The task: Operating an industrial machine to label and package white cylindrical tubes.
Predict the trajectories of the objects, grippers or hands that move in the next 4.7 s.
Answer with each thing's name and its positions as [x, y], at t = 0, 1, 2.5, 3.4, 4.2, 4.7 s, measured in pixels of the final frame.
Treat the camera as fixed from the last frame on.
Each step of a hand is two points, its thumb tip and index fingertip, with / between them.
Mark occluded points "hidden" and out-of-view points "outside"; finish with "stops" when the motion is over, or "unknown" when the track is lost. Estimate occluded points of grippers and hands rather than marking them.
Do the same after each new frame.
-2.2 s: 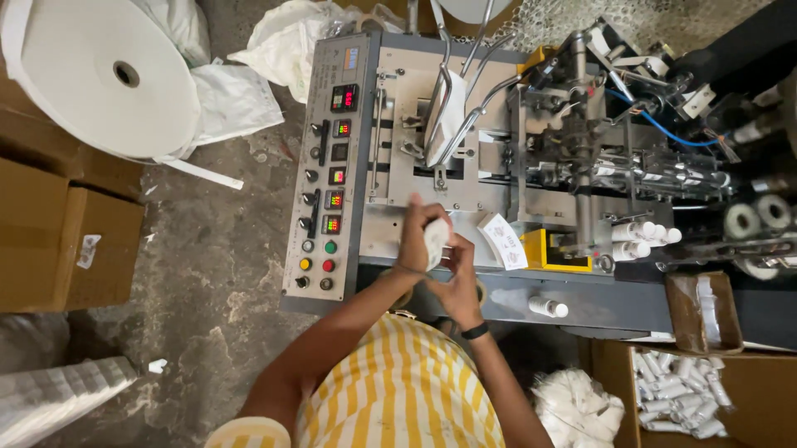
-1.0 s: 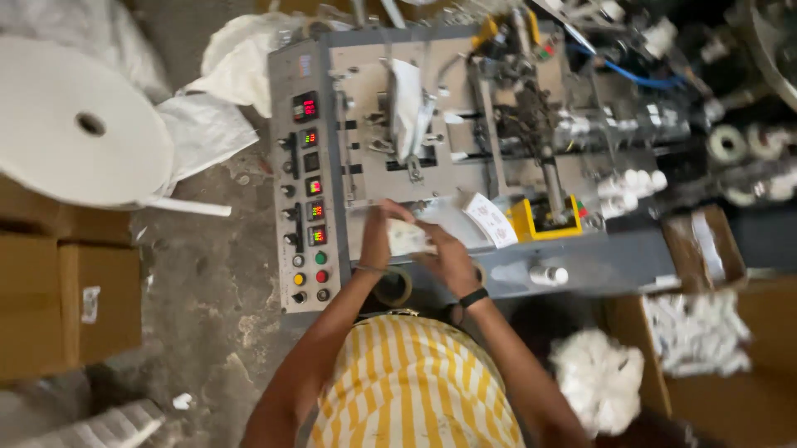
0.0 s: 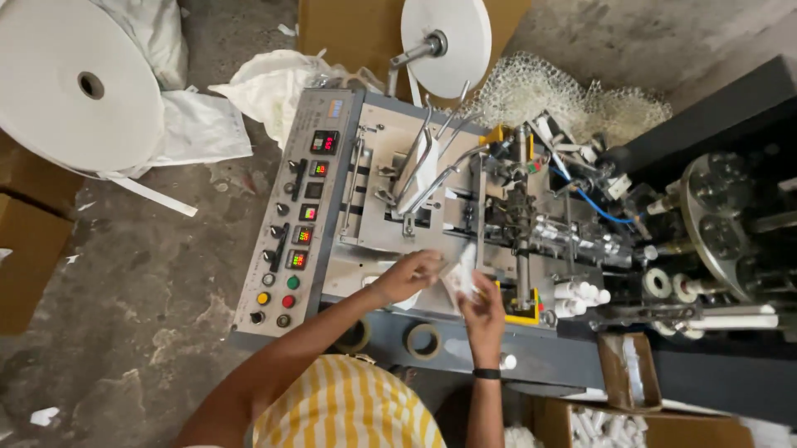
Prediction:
stack of printed paper blanks: [403, 299] [403, 299] [403, 299] [403, 299] [409, 289] [412, 283]
small bunch of printed paper blanks: [460, 276] [407, 281] hidden hidden hidden hidden
small bunch of printed paper blanks: hidden [477, 281] [407, 265] [434, 276] [410, 262] hidden
left hand: [434, 280]/[435, 262] [400, 274]/[404, 271] [400, 231]/[410, 252] [422, 269]/[428, 253] [406, 235]/[416, 250] [392, 289]/[404, 279]
right hand: [458, 297]/[473, 277] [413, 299]/[423, 274] [407, 293]/[421, 264] [437, 306]/[449, 275] [403, 292]/[422, 260] [472, 292]/[484, 276]

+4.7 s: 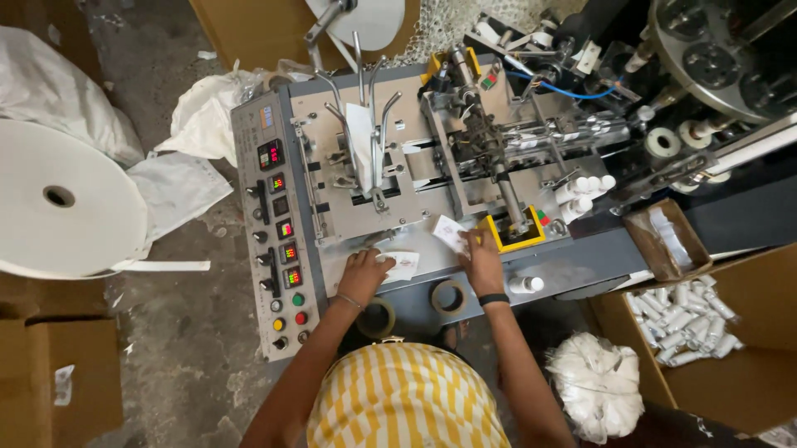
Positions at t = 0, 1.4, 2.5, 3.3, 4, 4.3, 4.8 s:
small bunch of printed paper blanks: [452, 234] [390, 247] [387, 253] [400, 252] [387, 254] [395, 262] [379, 254]
left hand: [384, 278]/[391, 264] [366, 238]/[378, 240] [353, 215]/[383, 237] [388, 271]/[388, 254] [364, 226]/[380, 229] [361, 225]/[394, 253] [350, 222]/[377, 240]
right hand: [459, 252]/[465, 232] [401, 263]/[401, 233] [386, 284]/[405, 248] [416, 263]/[424, 239] [391, 288]/[386, 249] [384, 293]/[393, 263] [387, 282]/[391, 240]

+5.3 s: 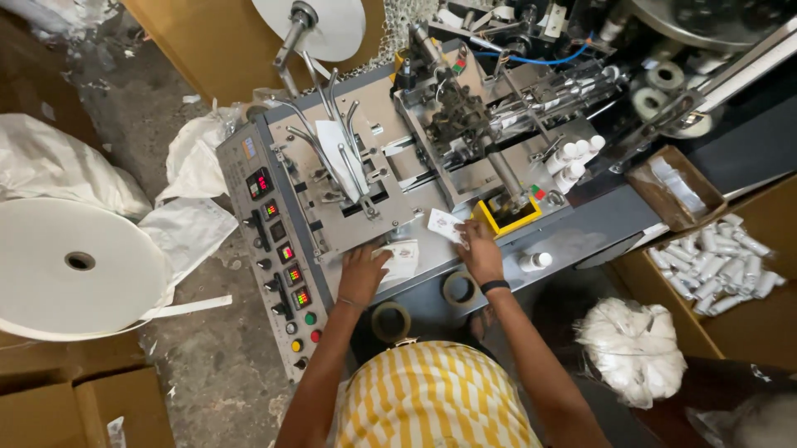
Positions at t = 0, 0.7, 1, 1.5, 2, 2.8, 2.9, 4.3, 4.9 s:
stack of printed paper blanks: [400, 260] [402, 259] [403, 259] [403, 259] [398, 258] [373, 257] stops
small bunch of printed paper blanks: [447, 227] [381, 262] [387, 257] [392, 248] hidden hidden hidden hidden hidden
small bunch of printed paper blanks: hidden [457, 229] [457, 229] [457, 229] [446, 228] [409, 265] [411, 266] [398, 249] [418, 257]
left hand: [387, 274]/[389, 254] [340, 226]/[374, 244] [370, 229]/[388, 262] [391, 245]/[386, 238] [387, 268]/[389, 240] [397, 232]/[416, 264] [404, 233]/[416, 271] [387, 225]/[395, 220] [418, 235]/[422, 259]
right hand: [458, 248]/[459, 228] [390, 294]/[393, 251] [387, 307]/[396, 290] [413, 260]/[405, 231] [459, 246]/[461, 225] [391, 296]/[403, 260] [398, 302]/[406, 285] [408, 278]/[403, 242] [399, 292]/[403, 281]

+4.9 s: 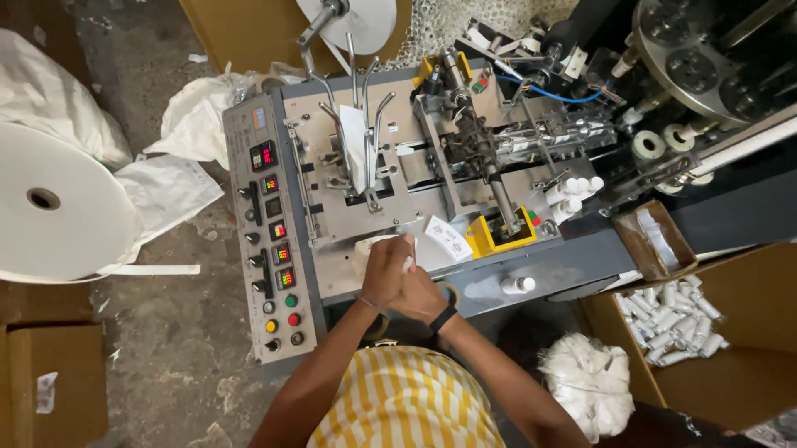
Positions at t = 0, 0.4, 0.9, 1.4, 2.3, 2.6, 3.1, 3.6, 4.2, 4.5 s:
stack of printed paper blanks: [365, 253] [365, 253] [387, 247] [384, 247] [321, 275] [321, 275] [321, 275] [321, 275] [388, 261] [391, 263]
small bunch of printed paper blanks: [407, 261] [381, 272] hidden hidden hidden hidden hidden hidden hidden hidden
small bunch of printed paper blanks: [448, 238] [448, 238] [433, 220] [442, 217] [357, 257] [354, 256] [382, 268] [364, 267] hidden hidden
small bunch of printed paper blanks: hidden hidden hidden hidden [435, 249] [435, 249] [435, 249] [435, 249] [439, 240] [442, 231]
left hand: [408, 240]/[409, 264] [388, 237]/[383, 249] [372, 255]/[380, 238] [382, 257]/[373, 221] [320, 218]/[355, 240] [328, 211]/[356, 233] [359, 232]/[389, 268] [360, 231]/[370, 257] [373, 273]/[382, 255] [378, 270]/[372, 233]
right hand: [380, 295]/[386, 285] [378, 296]/[377, 275] [428, 238]/[435, 215] [444, 247]/[451, 228] [363, 295]/[359, 255] [361, 291]/[354, 252] [369, 298]/[379, 265] [367, 297]/[371, 278] [447, 259]/[453, 240] [442, 250]/[449, 232]

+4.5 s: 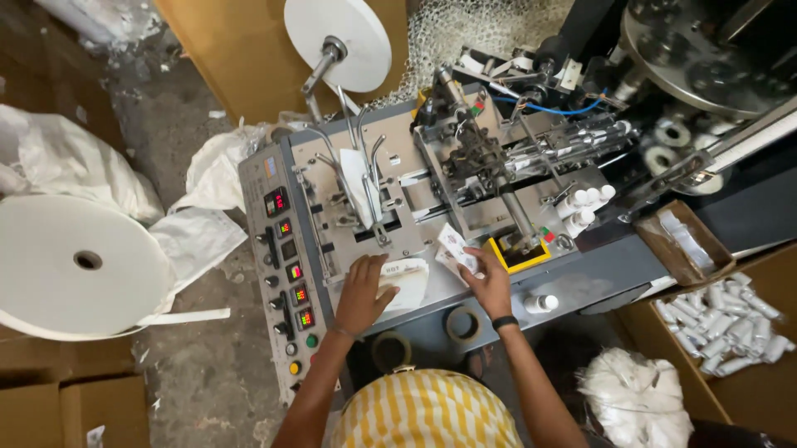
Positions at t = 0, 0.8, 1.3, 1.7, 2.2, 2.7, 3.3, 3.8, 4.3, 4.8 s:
stack of printed paper blanks: [405, 283] [405, 277] [405, 277] [406, 275] [406, 277] [413, 254] stops
small bunch of printed paper blanks: [457, 249] [399, 286] [400, 255] hidden hidden hidden hidden hidden hidden hidden
small bunch of printed paper blanks: hidden [465, 260] [465, 260] [456, 255] [445, 258] [387, 270] [387, 271] [402, 284] [378, 249] [393, 240]
left hand: [396, 290]/[389, 254] [390, 263]/[403, 288] [359, 252]/[375, 251] [391, 288]/[395, 268] [401, 272]/[393, 249] [352, 240]/[383, 257] [363, 241]/[383, 250] [391, 259]/[403, 275] [358, 224]/[375, 237] [380, 252]/[376, 233]
right hand: [459, 268]/[465, 250] [387, 329]/[401, 304] [414, 272]/[411, 241] [463, 276]/[467, 255] [454, 282]/[458, 262] [393, 312]/[381, 267] [397, 309]/[383, 264] [390, 312]/[403, 290] [392, 277]/[393, 242] [408, 252]/[404, 227]

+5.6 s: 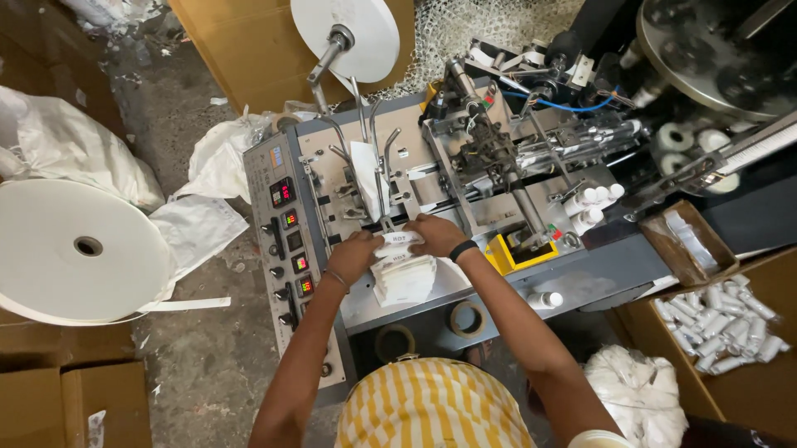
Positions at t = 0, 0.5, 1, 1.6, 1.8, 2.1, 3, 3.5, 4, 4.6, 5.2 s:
stack of printed paper blanks: [403, 274] [405, 276] [407, 280] [412, 302] [421, 327] [422, 317] [405, 291] [383, 291] [380, 303] [369, 290] [365, 283]
left hand: [372, 259]/[382, 245] [387, 283]/[386, 269] [403, 295]/[391, 262] [411, 306]/[397, 299] [425, 335]/[427, 331] [419, 342]/[408, 315] [412, 318]/[379, 273] [408, 321]/[362, 277] [406, 322]/[364, 277] [402, 315]/[370, 279] [380, 305]/[375, 279]
right hand: [412, 251]/[406, 232] [416, 281]/[409, 247] [417, 296]/[412, 260] [408, 295]/[413, 278] [400, 312]/[402, 298] [430, 333]/[414, 280] [417, 315]/[412, 265] [378, 294]/[391, 243] [365, 289]/[364, 258] [360, 297]/[359, 269] [363, 306]/[361, 293]

